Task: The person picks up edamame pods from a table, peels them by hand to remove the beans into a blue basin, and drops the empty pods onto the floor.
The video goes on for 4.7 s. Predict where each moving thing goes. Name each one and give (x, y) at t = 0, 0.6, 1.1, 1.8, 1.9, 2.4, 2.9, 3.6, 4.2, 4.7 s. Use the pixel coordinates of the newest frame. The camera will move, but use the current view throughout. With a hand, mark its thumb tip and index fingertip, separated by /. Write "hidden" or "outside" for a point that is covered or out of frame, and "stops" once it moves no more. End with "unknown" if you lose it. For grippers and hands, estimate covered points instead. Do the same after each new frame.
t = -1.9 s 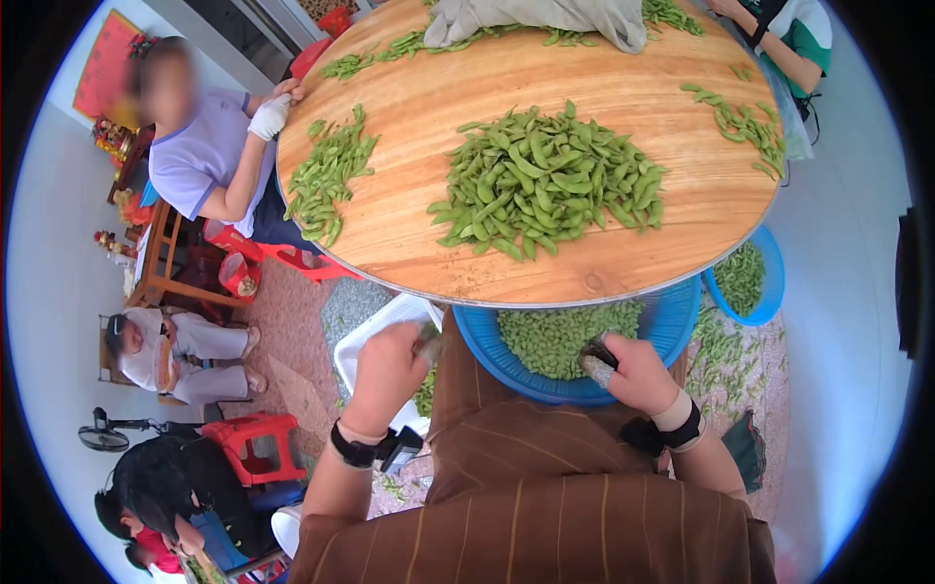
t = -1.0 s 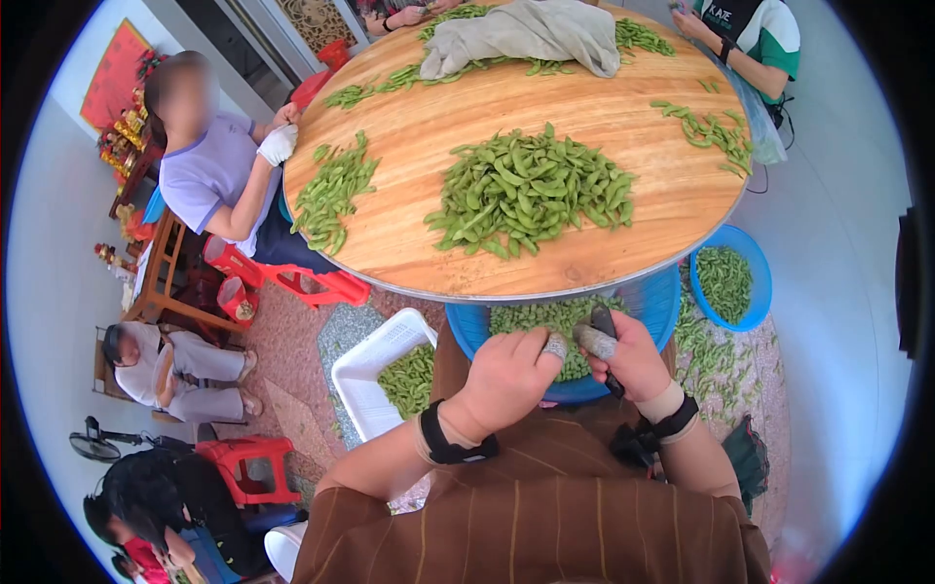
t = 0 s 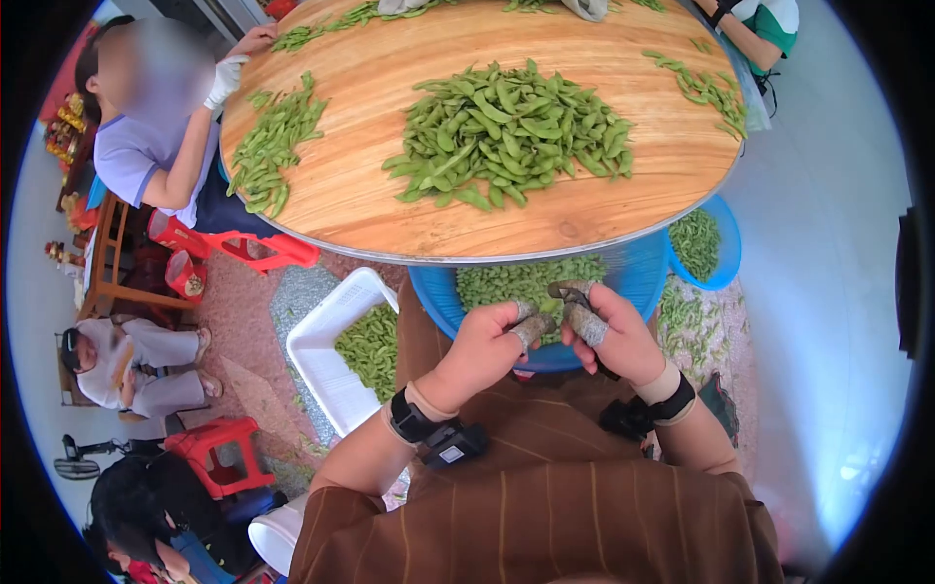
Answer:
small black-handled knife: (579, 304) (589, 323) (584, 330) (576, 312) (573, 315) (553, 330) (553, 328) (587, 293) (586, 317) (584, 331)
green edamame pod: (544, 314) (555, 325) (555, 323) (550, 323) (547, 328) (509, 343) hidden hidden hidden hidden
green edamame pod: hidden hidden hidden hidden hidden (475, 202) (472, 201) (520, 322) (548, 311) (550, 331)
left hand: (535, 325)/(543, 328) (542, 324)/(546, 330) (543, 332)/(549, 325) (532, 318)/(542, 324) (530, 321)/(542, 330) (518, 340)/(508, 356) (483, 234)/(471, 216) (524, 322)/(526, 302) (545, 333)/(557, 318) (549, 341)/(562, 342)
right hand: (570, 316)/(563, 314) (582, 340)/(569, 320) (580, 347)/(559, 325) (563, 326)/(555, 319) (556, 332)/(556, 329) (559, 343)/(562, 332) (558, 340)/(550, 321) (563, 302)/(562, 306) (579, 335)/(558, 296) (580, 341)/(548, 320)

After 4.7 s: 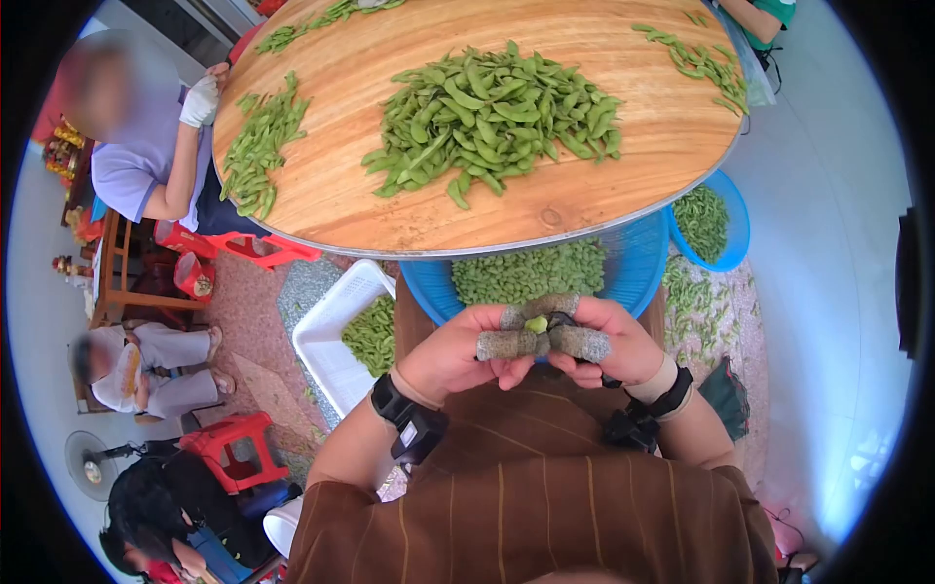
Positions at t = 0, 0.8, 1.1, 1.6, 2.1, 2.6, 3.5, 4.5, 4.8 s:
small black-handled knife: (567, 324) (571, 305) (569, 290) (560, 324) (547, 312) (560, 308) (580, 289) (564, 300) (562, 292)
green edamame pod: (536, 323) (548, 307) (518, 323) (531, 353) hidden hidden hidden hidden hidden
green edamame pod: hidden hidden hidden hidden hidden (435, 198) (536, 290) (532, 297) (530, 305)
left hand: (527, 336)/(542, 336) (539, 330)/(543, 341) (504, 331)/(509, 341) (517, 365)/(526, 374) (445, 240)/(423, 232) (424, 227)/(421, 208) (534, 314)/(546, 299) (505, 304)/(528, 304) (506, 300)/(532, 316)
right hand: (561, 335)/(528, 313) (553, 317)/(547, 289) (567, 300)/(573, 285) (540, 349)/(543, 342) (529, 329)/(539, 316) (547, 322)/(557, 314) (559, 309)/(550, 290) (555, 312)/(538, 282) (542, 312)/(536, 304)

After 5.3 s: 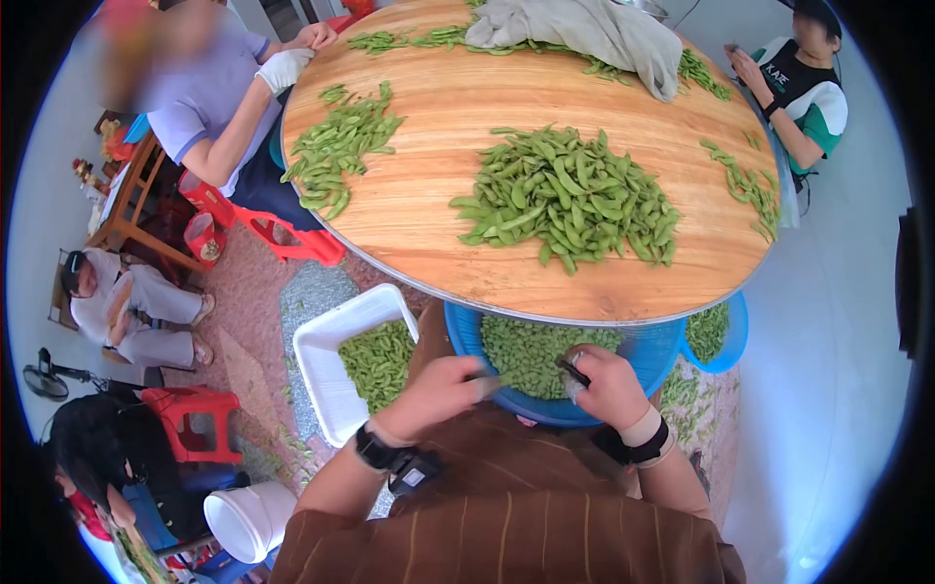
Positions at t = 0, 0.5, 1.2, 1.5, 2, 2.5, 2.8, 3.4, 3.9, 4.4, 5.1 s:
small black-handled knife: (574, 374) (517, 413) (535, 429) (560, 437) (608, 409) (619, 382) (614, 399) (602, 411) (594, 442) (599, 424) (580, 363)
green edamame pod: hidden hidden hidden hidden (548, 317) (580, 376) (579, 383) (573, 392) (562, 409) (566, 403) (552, 388)
left hand: (502, 389)/(491, 396) (481, 235)/(473, 222) (506, 255)/(504, 231) (538, 262)/(522, 245) (533, 326)/(530, 297) (590, 401)/(596, 385) (572, 406)/(574, 407) (559, 410)/(569, 397) (550, 427)/(555, 414) (563, 397)/(563, 414) (541, 398)/(542, 405)
right hand: (564, 386)/(575, 372) (525, 427)/(527, 412) (530, 446)/(530, 429) (552, 449)/(557, 432) (576, 420)/(589, 393) (603, 379)/(597, 387) (611, 394)/(597, 385) (596, 424)/(579, 387) (580, 421)/(557, 400) (591, 409)/(572, 387) (581, 379)/(582, 359)

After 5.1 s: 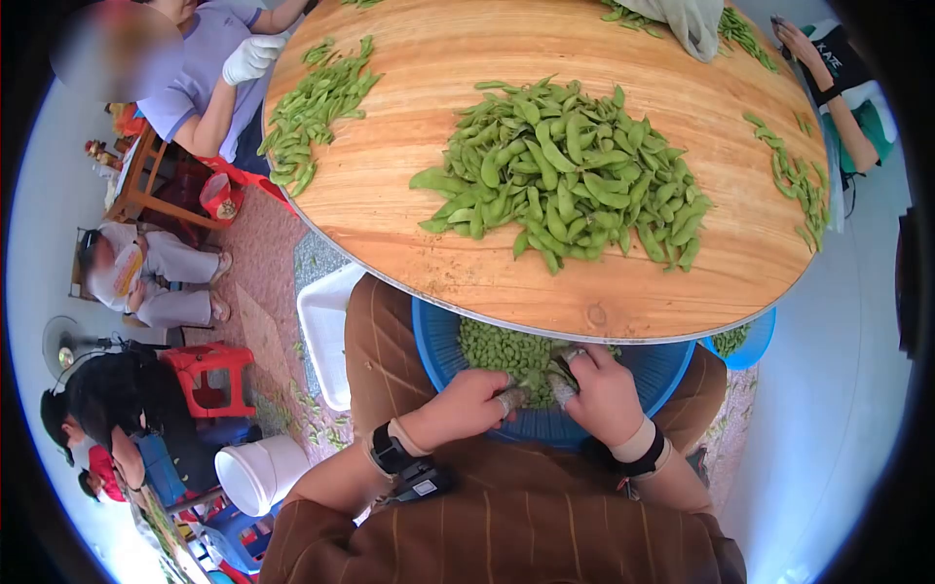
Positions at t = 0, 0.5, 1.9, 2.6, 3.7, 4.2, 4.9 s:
small black-handled knife: (564, 371) (541, 402) (546, 404) (579, 390) (560, 425) (566, 384) (613, 368)
green edamame pod: (529, 394) (524, 416) hidden hidden hidden hidden hidden
green edamame pod: hidden hidden hidden (530, 387) (528, 411) (525, 386) (401, 335)
left hand: (515, 403)/(516, 410) (517, 427)/(520, 427) (400, 301)/(384, 289) (524, 397)/(536, 372) (509, 401)/(520, 413) (513, 384)/(510, 400) (396, 341)/(406, 347)
right hand: (563, 389)/(568, 367) (540, 419)/(549, 407) (521, 419)/(529, 405) (546, 398)/(549, 376) (546, 424)/(542, 379) (547, 396)/(549, 375) (583, 371)/(589, 344)

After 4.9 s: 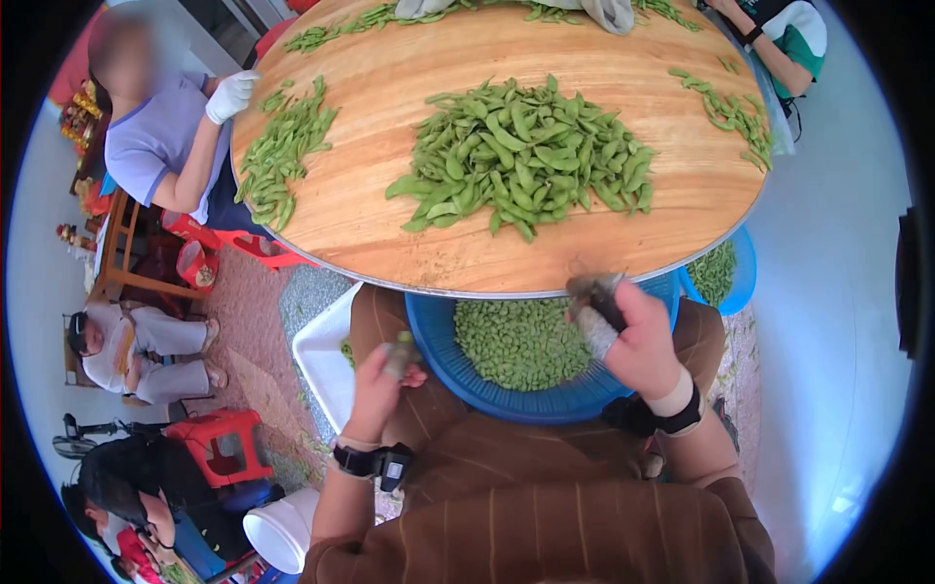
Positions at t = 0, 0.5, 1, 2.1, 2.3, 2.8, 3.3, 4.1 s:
small black-handled knife: (605, 307) (610, 224) (608, 343) (576, 367) (567, 368) (567, 367) (572, 362) (573, 359)
green edamame pod: hidden hidden (550, 315) (546, 361) (536, 363) (540, 347) (545, 350) (549, 348)
left hand: (399, 348)/(410, 353) (442, 354)/(441, 355) (546, 344)/(561, 346) (535, 382)/(548, 376) (526, 378)/(522, 362) (517, 376)/(526, 377) (517, 373)/(513, 368) (533, 376)/(529, 354)
right hand: (579, 316)/(577, 292) (600, 229)/(604, 201) (590, 358)/(592, 320) (566, 373)/(541, 352) (556, 376)/(536, 360) (557, 377)/(535, 357) (567, 377)/(536, 351) (565, 364)/(550, 363)

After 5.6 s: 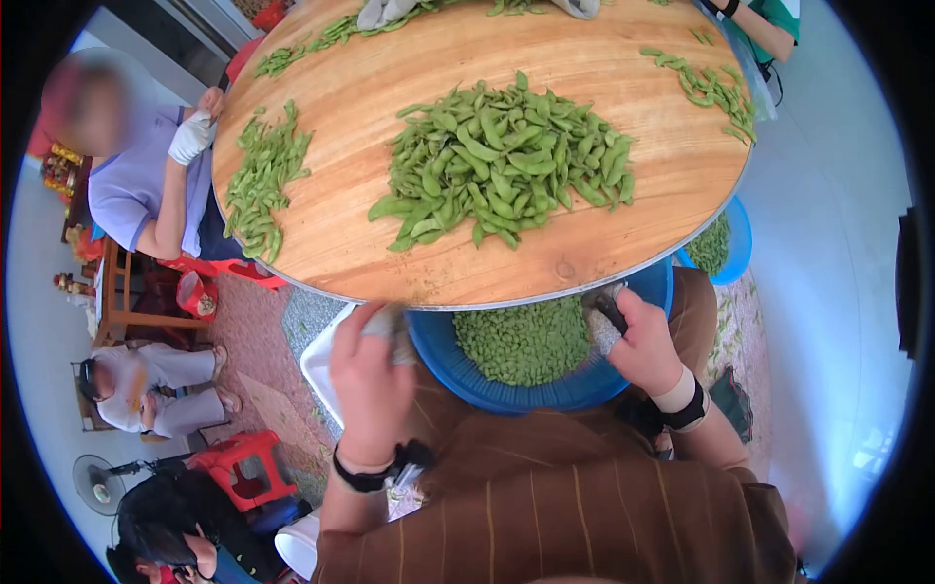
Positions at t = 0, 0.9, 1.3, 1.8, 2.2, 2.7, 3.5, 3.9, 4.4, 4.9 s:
small black-handled knife: (611, 312) (601, 300) (606, 322) (591, 340) (581, 350) (601, 366) (560, 347) (568, 344) (577, 347) (548, 355)
green edamame pod: hidden (566, 306) (575, 315) (566, 345) (552, 354) (559, 356) (544, 363) (531, 359) (550, 373) hidden
left hand: (395, 340)/(394, 307) (552, 343)/(551, 315) (559, 343)/(571, 323) (545, 363)/(548, 346) (541, 363)/(539, 347) (540, 363)/(557, 367) (539, 374)/(548, 379) (521, 361)/(524, 362) (542, 383)/(552, 385) (357, 361)/(342, 359)
right hand: (597, 321)/(595, 301) (581, 320)/(574, 316) (602, 347)/(582, 313) (587, 357)/(557, 334) (572, 360)/(549, 348) (586, 352)/(560, 346) (554, 365)/(565, 347) (568, 351)/(571, 336) (557, 372)/(565, 364) (537, 371)/(557, 357)

